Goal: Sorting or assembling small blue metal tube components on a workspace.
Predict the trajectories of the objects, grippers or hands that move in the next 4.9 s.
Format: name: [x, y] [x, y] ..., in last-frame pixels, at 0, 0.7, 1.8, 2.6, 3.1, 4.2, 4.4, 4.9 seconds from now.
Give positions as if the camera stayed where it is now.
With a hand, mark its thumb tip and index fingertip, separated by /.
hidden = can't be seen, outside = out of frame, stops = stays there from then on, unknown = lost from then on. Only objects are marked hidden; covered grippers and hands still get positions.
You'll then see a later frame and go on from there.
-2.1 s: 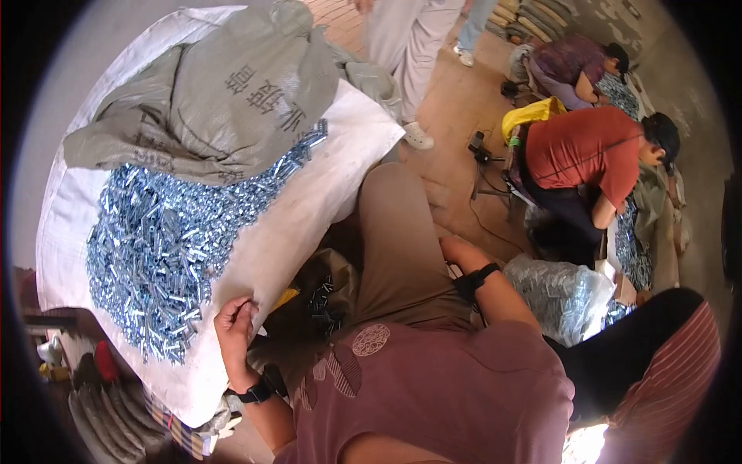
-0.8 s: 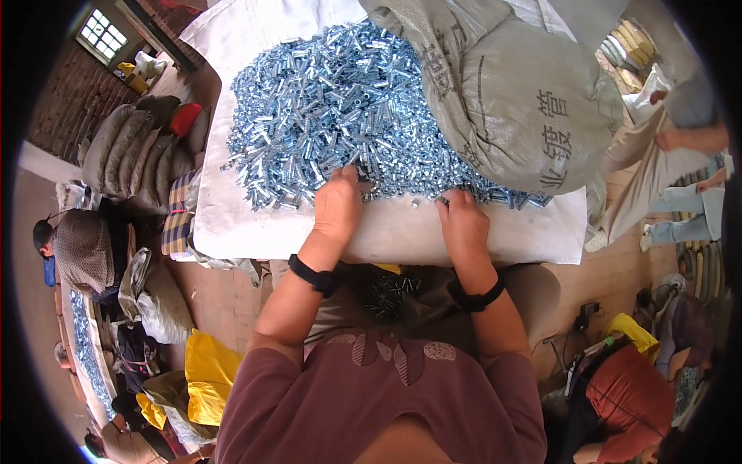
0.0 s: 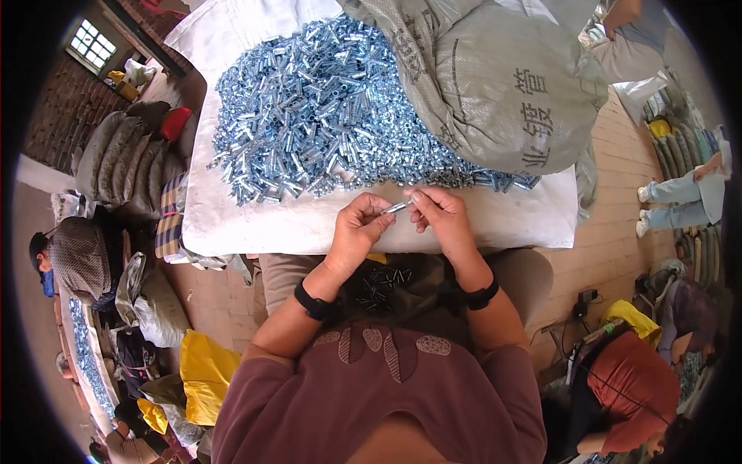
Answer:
blue metal tube: [395, 208] [395, 212] [374, 222] hidden hidden hidden hidden hidden
blue metal tube: hidden hidden hidden [346, 169] [353, 200] [379, 236] hidden hidden
left hand: [391, 219]/[388, 212] [389, 220]/[391, 212] [375, 223]/[379, 224] [349, 175]/[348, 167] [354, 203]/[354, 195] [371, 228]/[373, 224] [345, 181]/[345, 173] [331, 171]/[331, 165]
right hand: [415, 197]/[407, 193] [411, 198]/[404, 200] [382, 219]/[383, 215] [414, 189]/[419, 186] [397, 197]/[393, 191] [407, 205]/[412, 199] [406, 189]/[413, 184] [395, 188]/[403, 187]

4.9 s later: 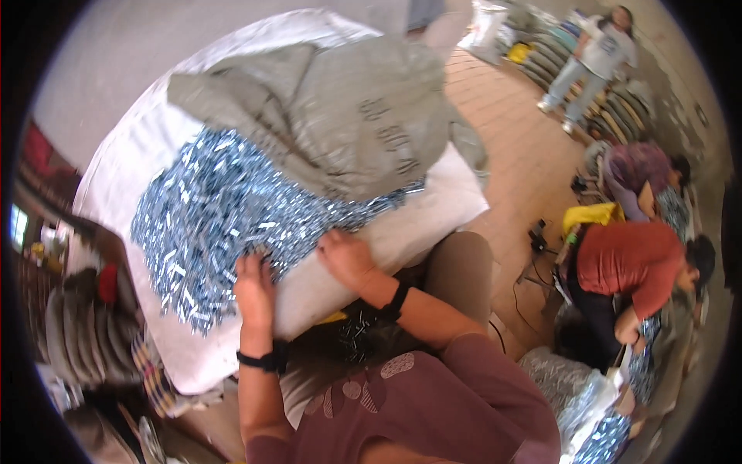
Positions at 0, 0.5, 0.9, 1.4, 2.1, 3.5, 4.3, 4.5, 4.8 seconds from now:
blue metal tube: hidden [308, 274] [323, 281] [322, 284] hidden hidden hidden hidden hidden
blue metal tube: hidden hidden hidden hidden hidden [308, 282] [294, 288] [307, 291] [315, 291]
left hand: [262, 264]/[260, 259] [308, 284]/[307, 272] [321, 290]/[320, 283] [318, 292]/[320, 288] [280, 264]/[276, 263] [308, 289]/[306, 284] [299, 289]/[299, 286] [313, 294]/[314, 295] [318, 298]/[317, 291]
right hand: [320, 250]/[327, 246] [328, 257]/[324, 253] [337, 267]/[327, 266] [330, 280]/[327, 274] [307, 265]/[306, 258] [320, 266]/[312, 265] [321, 280]/[315, 280] [319, 274]/[313, 274] [316, 279]/[311, 281]

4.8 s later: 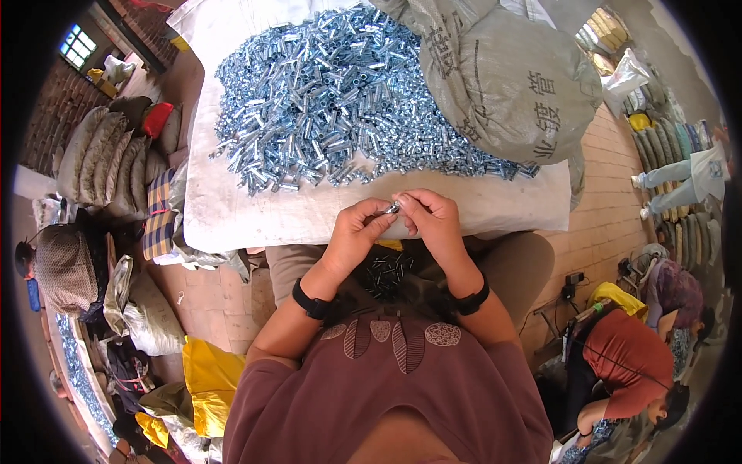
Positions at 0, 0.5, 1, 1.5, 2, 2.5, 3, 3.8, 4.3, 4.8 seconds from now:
blue metal tube: hidden hidden hidden [349, 173] [386, 199] [394, 209] [384, 215] hidden hidden hidden
blue metal tube: hidden hidden hidden hidden hidden hidden hidden [338, 174] [402, 201] [398, 209]
left hand: [390, 219]/[392, 212] [387, 221]/[391, 215] [352, 182]/[347, 174] [350, 179]/[346, 171] [383, 207]/[386, 199] [389, 216]/[392, 211] [384, 217]/[386, 214] [346, 180]/[339, 172] [395, 207]/[395, 201] [393, 214]/[394, 212]
right hand: [403, 200]/[395, 199] [395, 212]/[397, 209] [397, 179]/[405, 176] [405, 180]/[412, 176] [401, 191]/[393, 191] [405, 203]/[407, 202] [393, 209]/[395, 205] [399, 179]/[401, 172] [413, 194]/[406, 197] [406, 205]/[412, 206]

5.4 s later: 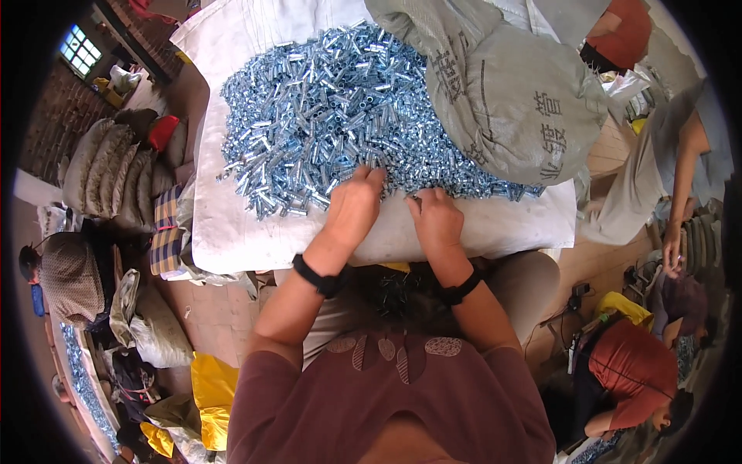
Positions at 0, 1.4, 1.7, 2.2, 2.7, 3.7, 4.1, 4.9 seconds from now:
blue metal tube: hidden hidden hidden hidden hidden [398, 223] [408, 229] [399, 241]
left hand: [379, 189]/[383, 179] [404, 227]/[405, 224] [404, 229]/[405, 225] [399, 230]/[399, 229] [358, 185]/[354, 179] [398, 233]/[399, 227] [405, 238]/[407, 233] [396, 244]/[399, 240]
right hand: [411, 200]/[423, 197] [430, 215]/[421, 215] [426, 215]/[422, 223] [410, 229]/[414, 227] [414, 190]/[422, 183] [420, 217]/[414, 217] [421, 217]/[416, 224] [403, 228]/[405, 223]

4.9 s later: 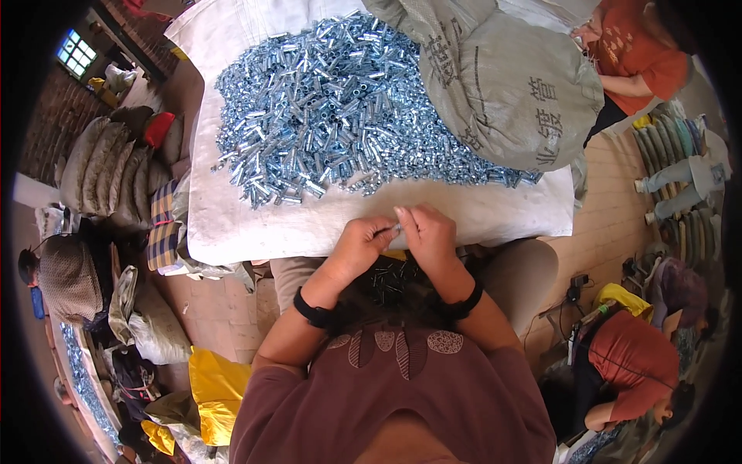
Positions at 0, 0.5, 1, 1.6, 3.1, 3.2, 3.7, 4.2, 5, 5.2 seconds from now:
blue metal tube: hidden hidden hidden hidden [374, 171] [386, 183] [409, 205] [414, 215] [398, 237] hidden
left hand: [393, 232]/[396, 228] [352, 172]/[358, 164] [353, 170]/[358, 166] [396, 214]/[398, 204] [373, 179]/[372, 173] [384, 187]/[383, 178] [410, 215]/[409, 208] [411, 223]/[412, 219] [391, 217]/[393, 211] [367, 166]/[373, 157]
right hand: [400, 216]/[402, 211] [399, 186]/[407, 181] [411, 186]/[413, 178] [413, 198]/[407, 198] [419, 191]/[417, 182] [420, 194]/[414, 184] [417, 217]/[411, 212] [426, 204]/[418, 206] [418, 200]/[423, 198] [418, 180]/[422, 171]

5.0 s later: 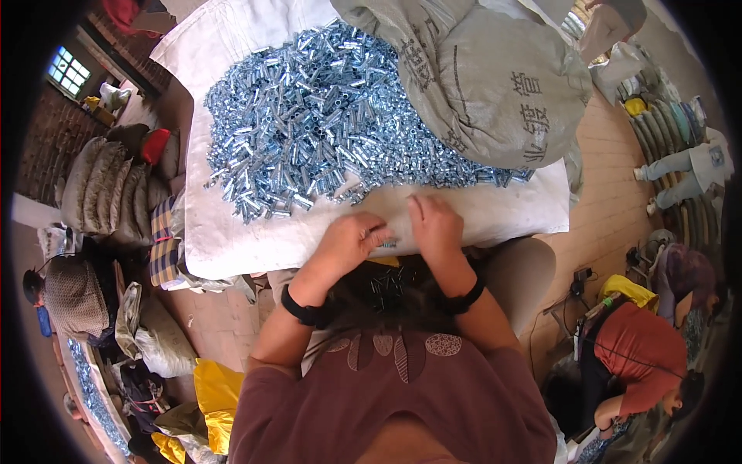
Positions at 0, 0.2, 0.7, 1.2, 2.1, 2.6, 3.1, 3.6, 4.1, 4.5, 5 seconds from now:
blue metal tube: hidden hidden [364, 193] [393, 219] [383, 230] hidden hidden hidden hidden hidden hidden
left hand: [379, 224]/[381, 218] [353, 174]/[358, 165] [366, 202]/[362, 193] [387, 226]/[391, 217] [378, 227]/[377, 229] [340, 174]/[347, 169] [329, 163]/[329, 154] [351, 181]/[346, 174] [368, 188]/[363, 185] [372, 189]/[368, 185] [373, 190]/[369, 187]
right hand: [406, 205]/[411, 202] [405, 185]/[409, 175] [404, 192]/[404, 187] [403, 207]/[401, 216] [400, 207]/[403, 203] [393, 190]/[400, 188] [380, 180]/[380, 178] [380, 182]/[383, 178] [389, 184]/[396, 184] [397, 181]/[405, 183] [402, 183]/[408, 182]

